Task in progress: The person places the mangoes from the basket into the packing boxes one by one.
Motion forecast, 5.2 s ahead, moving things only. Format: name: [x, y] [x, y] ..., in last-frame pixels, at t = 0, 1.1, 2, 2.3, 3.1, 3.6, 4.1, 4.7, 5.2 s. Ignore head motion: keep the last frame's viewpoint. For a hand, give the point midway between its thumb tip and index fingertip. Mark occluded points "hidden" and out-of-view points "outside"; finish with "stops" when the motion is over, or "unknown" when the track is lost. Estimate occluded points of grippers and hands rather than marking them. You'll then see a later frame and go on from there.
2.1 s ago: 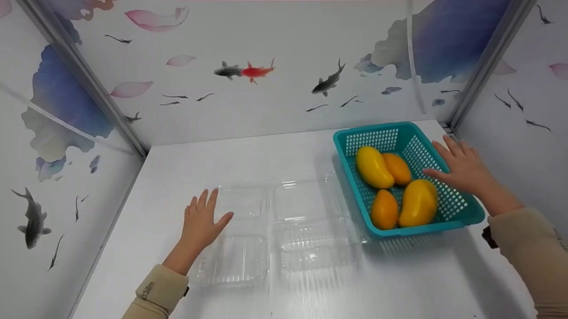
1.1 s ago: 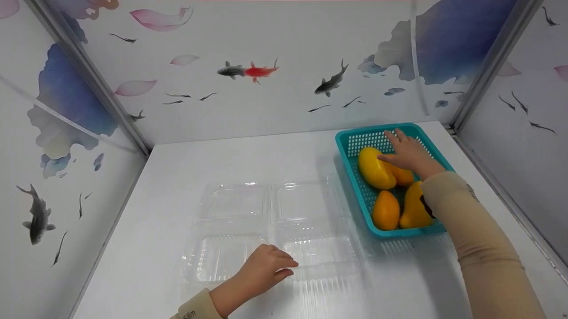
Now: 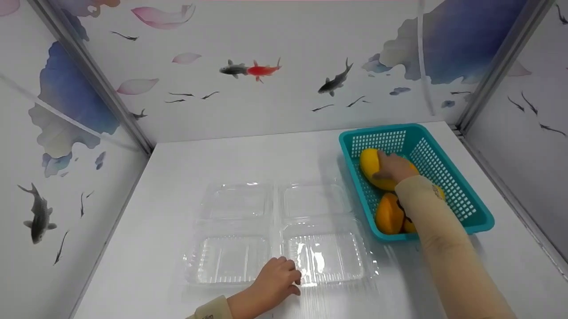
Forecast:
large yellow mango: [376, 169] [377, 171] [380, 172] [382, 169] [383, 146] [373, 148] [349, 165] [327, 192] [315, 222]
clear plastic clamshell box: [322, 237] [321, 235] [320, 229] stops
left hand: [304, 288] [297, 259] [296, 252] stops
right hand: [379, 166] [382, 183] [385, 182] [388, 178] [393, 155] [383, 157] [363, 173] [340, 200] [331, 226]

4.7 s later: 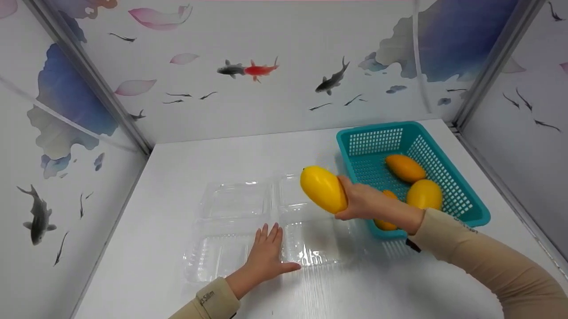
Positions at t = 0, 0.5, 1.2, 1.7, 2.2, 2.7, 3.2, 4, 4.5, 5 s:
large yellow mango: [325, 190] [313, 219] [308, 236] stops
right hand: [338, 197] [329, 224] [321, 240] [318, 239] [319, 238] [330, 193] [373, 157] [383, 191] [379, 203] [380, 212]

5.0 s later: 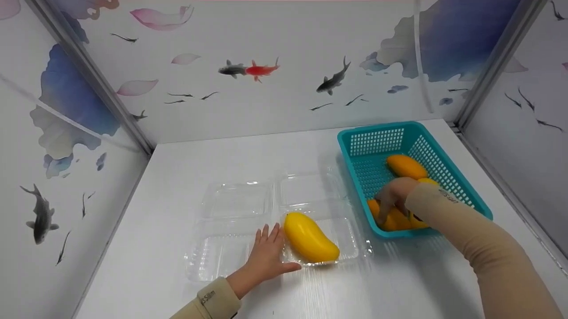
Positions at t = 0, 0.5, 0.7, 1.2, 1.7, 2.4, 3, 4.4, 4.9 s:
small orange mango: [388, 215] [388, 208] [390, 199] [380, 181] [362, 181] [342, 210] [337, 228] stops
right hand: [381, 212] [382, 199] [383, 192] [372, 177] [355, 175] [336, 205] [331, 222] [338, 192] [340, 196]

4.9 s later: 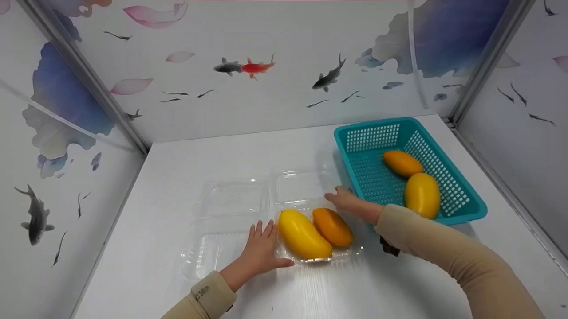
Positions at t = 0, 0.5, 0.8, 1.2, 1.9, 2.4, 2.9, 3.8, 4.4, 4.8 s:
right hand: [338, 192] [340, 181] [340, 174] [346, 163] [362, 178] [363, 220] [361, 245] [357, 251] stops

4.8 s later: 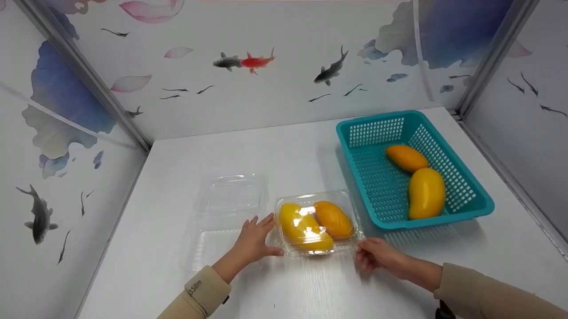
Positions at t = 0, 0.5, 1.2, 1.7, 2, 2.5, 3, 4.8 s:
right hand: [358, 248] [359, 244] [359, 242] [360, 243] [360, 242] [366, 245] [378, 220] [420, 152]

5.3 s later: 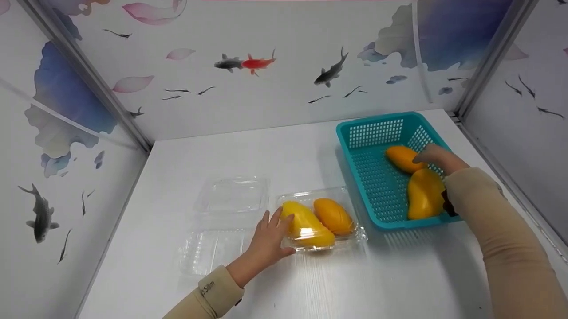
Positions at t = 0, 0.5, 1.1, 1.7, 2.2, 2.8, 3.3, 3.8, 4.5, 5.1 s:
large yellow mango: [306, 226] [307, 221] [299, 191] [297, 175] [297, 165] stops
small orange mango: [334, 216] [334, 211] [323, 183] [320, 166] [320, 157] stops
clear plastic clamshell box: [319, 220] [319, 214] [309, 185] [306, 168] [305, 160] stops
clear plastic clamshell box: [226, 227] [226, 227] [226, 227] [226, 227] [226, 227] [226, 227] [226, 227] [225, 232] [224, 239] [245, 228]
left hand: [299, 233] [307, 231] [299, 198] [298, 176] [296, 165] [276, 158] [207, 194] [207, 212] [207, 215] [225, 204]

